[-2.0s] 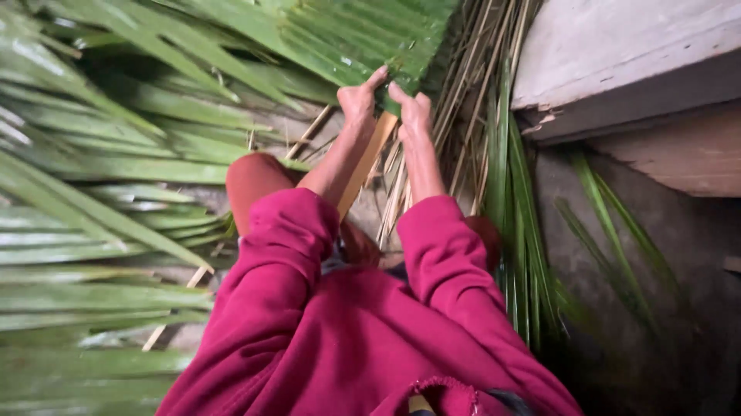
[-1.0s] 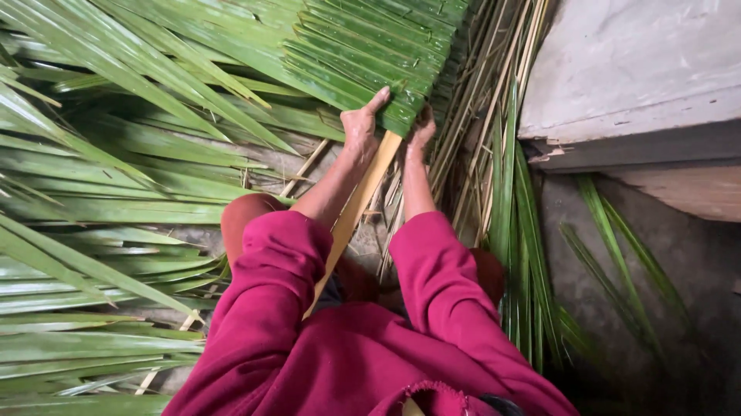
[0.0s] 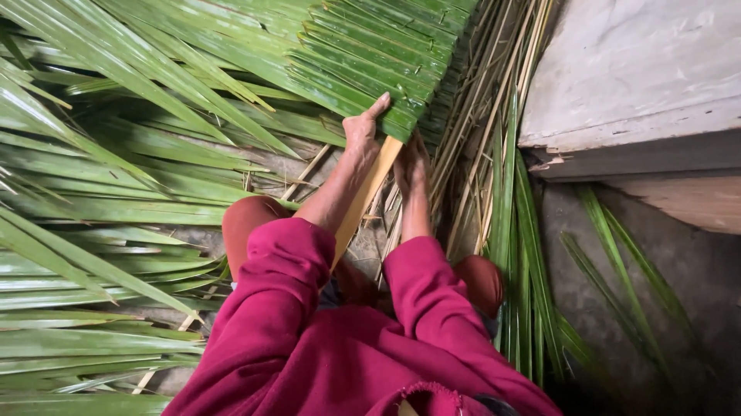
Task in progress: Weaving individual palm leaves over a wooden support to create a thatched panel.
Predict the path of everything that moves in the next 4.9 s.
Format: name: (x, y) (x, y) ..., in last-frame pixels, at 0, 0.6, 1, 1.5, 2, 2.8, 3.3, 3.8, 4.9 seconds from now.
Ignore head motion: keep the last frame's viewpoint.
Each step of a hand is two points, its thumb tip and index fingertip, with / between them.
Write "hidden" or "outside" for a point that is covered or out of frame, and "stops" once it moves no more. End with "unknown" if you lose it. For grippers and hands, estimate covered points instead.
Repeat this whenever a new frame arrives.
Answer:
thatched palm leaf panel on a wooden slat: (376, 61) (378, 66) (376, 65) (374, 65) (371, 68) (366, 68) (366, 68) (370, 69) (365, 82)
left hand: (389, 98)/(376, 104) (390, 103)/(377, 107) (393, 102)/(378, 106) (389, 102)/(375, 105) (386, 108)/(373, 113) (382, 111)/(370, 117) (374, 113)/(360, 125) (361, 128)/(354, 130) (381, 125)/(386, 98)
right hand: (413, 137)/(407, 120) (401, 124)/(405, 115) (400, 122)/(403, 114) (395, 127)/(399, 120) (381, 128)/(388, 122) (380, 130)/(384, 126) (377, 130)/(384, 120) (382, 131)/(388, 118) (379, 151)/(382, 143)

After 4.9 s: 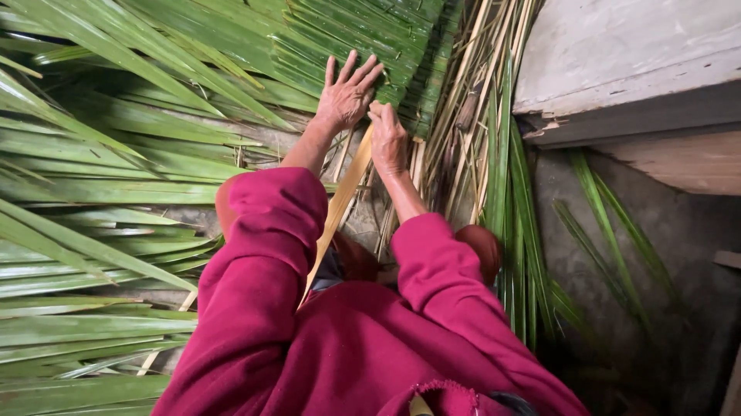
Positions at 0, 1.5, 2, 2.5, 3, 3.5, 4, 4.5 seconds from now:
right hand: (373, 119)/(376, 110) (356, 145)/(359, 141) (352, 151)/(353, 150) (348, 153)/(347, 148) (347, 154)/(347, 151) (405, 71)/(413, 65) (394, 71)/(386, 66) (390, 79)/(382, 75)

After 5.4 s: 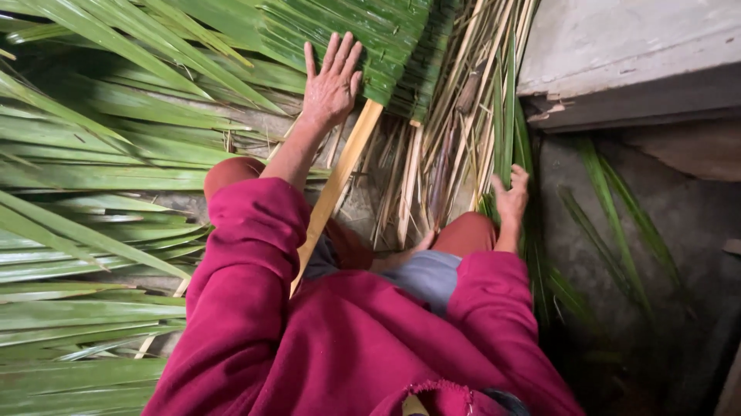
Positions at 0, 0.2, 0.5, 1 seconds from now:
long green palm leaf: (524, 179) (524, 179) (522, 175) (579, 214)
right hand: (493, 178)/(513, 167) (525, 192)/(544, 179) (511, 207)/(531, 194) (528, 206)/(563, 192)

